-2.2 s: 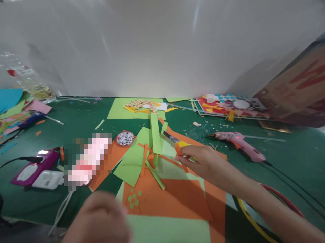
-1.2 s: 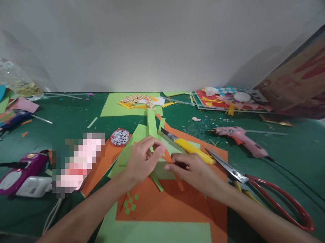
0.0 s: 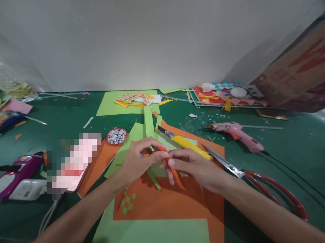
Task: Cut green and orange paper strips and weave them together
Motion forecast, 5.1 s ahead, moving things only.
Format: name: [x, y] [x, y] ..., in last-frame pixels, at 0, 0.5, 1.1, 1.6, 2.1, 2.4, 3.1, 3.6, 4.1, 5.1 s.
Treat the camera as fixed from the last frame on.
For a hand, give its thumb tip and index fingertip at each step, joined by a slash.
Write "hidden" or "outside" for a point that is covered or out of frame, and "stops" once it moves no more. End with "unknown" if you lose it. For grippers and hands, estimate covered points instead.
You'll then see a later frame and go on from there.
orange paper strip: [167, 156] [168, 153] [168, 152] [166, 154] [165, 155] [166, 156] [166, 150] [161, 153] [153, 141] [142, 121]
orange paper strip: [177, 178] [178, 169] [179, 169] [176, 169] [175, 167] [175, 167] [174, 163] [172, 165] [167, 156] [170, 160]
left hand: [168, 151]/[167, 155] [164, 146]/[161, 144] [163, 143]/[161, 147] [163, 145]/[161, 149] [162, 146]/[160, 148] [162, 144]/[160, 145] [170, 155]/[167, 137] [170, 154]/[166, 146] [147, 132]/[143, 132] [128, 125]/[127, 123]
right hand: [165, 159]/[166, 170] [165, 155]/[167, 165] [164, 155]/[164, 166] [164, 157]/[166, 169] [164, 158]/[169, 170] [164, 154]/[171, 170] [165, 151]/[171, 168] [163, 154]/[162, 169] [170, 145]/[175, 160] [163, 158]/[158, 150]

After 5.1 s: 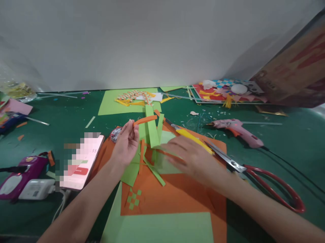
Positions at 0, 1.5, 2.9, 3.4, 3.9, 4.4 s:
orange paper strip: [145, 119] [181, 142] [179, 143] [176, 142] [177, 144] [180, 151]
orange paper strip: [174, 157] [184, 163] stops
left hand: [130, 124]/[130, 122] [171, 147]/[169, 150] [174, 152]/[168, 155] [175, 153]/[169, 156] [175, 154]/[168, 157] [177, 156]/[169, 159]
right hand: [167, 156]/[162, 148] [173, 145]/[183, 158] [171, 151]/[176, 160] [171, 152]/[176, 162] [171, 151]/[177, 156] [170, 154]/[182, 162]

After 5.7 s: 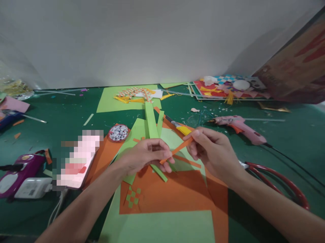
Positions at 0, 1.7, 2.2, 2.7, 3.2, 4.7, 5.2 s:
orange paper strip: [178, 148] [169, 157] [170, 147] [168, 151] [171, 149] hidden hidden
narrow green paper strip: hidden [19, 107] [45, 108] [89, 109] [180, 112] [176, 161] [183, 136]
left hand: [175, 153]/[168, 156] [96, 102]/[95, 104] unknown
right hand: [190, 131]/[185, 142] [180, 138]/[177, 149] [181, 130]/[178, 142] [178, 133]/[176, 145] [179, 131]/[186, 148] [171, 154]/[173, 163] [173, 145]/[183, 161]

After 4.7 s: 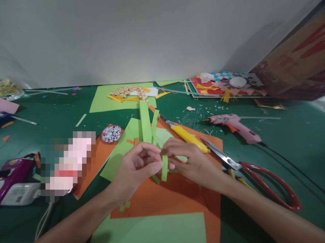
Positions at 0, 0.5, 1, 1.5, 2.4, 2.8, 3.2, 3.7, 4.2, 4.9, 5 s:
orange paper strip: hidden hidden hidden hidden hidden [164, 154] [166, 158] [166, 158] [166, 158] [172, 143] [172, 144]
orange paper strip: [180, 163] [180, 163] [180, 163] [180, 163] [180, 163] [180, 163] [180, 163] hidden hidden [173, 144] [173, 145]
narrow green paper strip: [165, 167] [173, 141] [158, 152] [160, 157] [161, 152] [170, 167] [172, 173] [163, 160] [155, 178] hidden hidden
left hand: [162, 161]/[158, 156] [167, 160]/[161, 163] [168, 164]/[162, 167] [173, 167]/[162, 172] [172, 174]/[151, 169] [176, 191]/[156, 179] [175, 198]/[158, 184] [169, 167]/[156, 165] [170, 190]/[161, 184] [167, 162]/[161, 168] [170, 165]/[163, 168]
right hand: [162, 158]/[165, 168] [163, 149]/[175, 165] [163, 156]/[153, 142] [160, 168]/[151, 149] [162, 165]/[152, 142] [164, 155]/[159, 127] [168, 146]/[164, 127] [164, 152]/[158, 139] [172, 150]/[163, 153] [167, 154]/[174, 153] [167, 156]/[173, 155]

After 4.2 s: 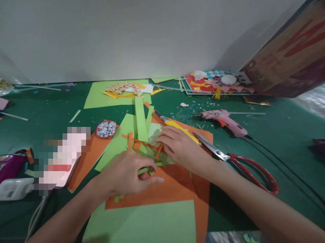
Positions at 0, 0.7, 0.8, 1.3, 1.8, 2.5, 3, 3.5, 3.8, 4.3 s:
orange paper strip: [159, 151] [163, 134] [163, 135] [163, 139] [166, 142] [170, 145] [169, 146] [156, 145] [158, 140] [159, 136]
orange paper strip: hidden [165, 137] [165, 137] [169, 133] [168, 136] [171, 145] [170, 146] [170, 153] stops
left hand: [162, 180]/[154, 176] [159, 154]/[154, 160] [162, 156]/[155, 160] [158, 154]/[156, 167] [159, 159]/[154, 178] [155, 159]/[148, 177] [156, 156]/[155, 172] [147, 150]/[147, 164] [147, 147]/[147, 159] [144, 142]/[145, 154]
right hand: [165, 143]/[157, 147] [159, 144]/[165, 145] [158, 146]/[164, 146] [159, 146]/[159, 144] [160, 151]/[156, 146] [157, 161]/[155, 155] [155, 161]/[153, 157] [162, 142]/[161, 143] [166, 132]/[171, 139] [167, 130]/[179, 138]

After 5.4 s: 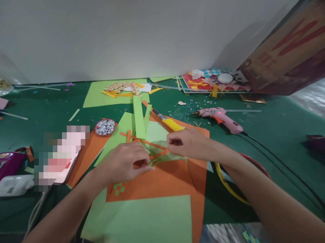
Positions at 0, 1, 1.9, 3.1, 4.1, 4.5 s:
orange paper strip: [159, 155] [164, 129] [160, 151] [158, 156] [157, 160] [159, 160]
left hand: [153, 167]/[144, 168] [144, 149]/[152, 148] [145, 149]/[150, 149] [156, 161]/[154, 162] stops
right hand: [170, 147]/[177, 152] [177, 125]/[181, 129] [170, 144]/[177, 148] [168, 149]/[167, 152] [162, 145]/[162, 151] [163, 139]/[161, 141]

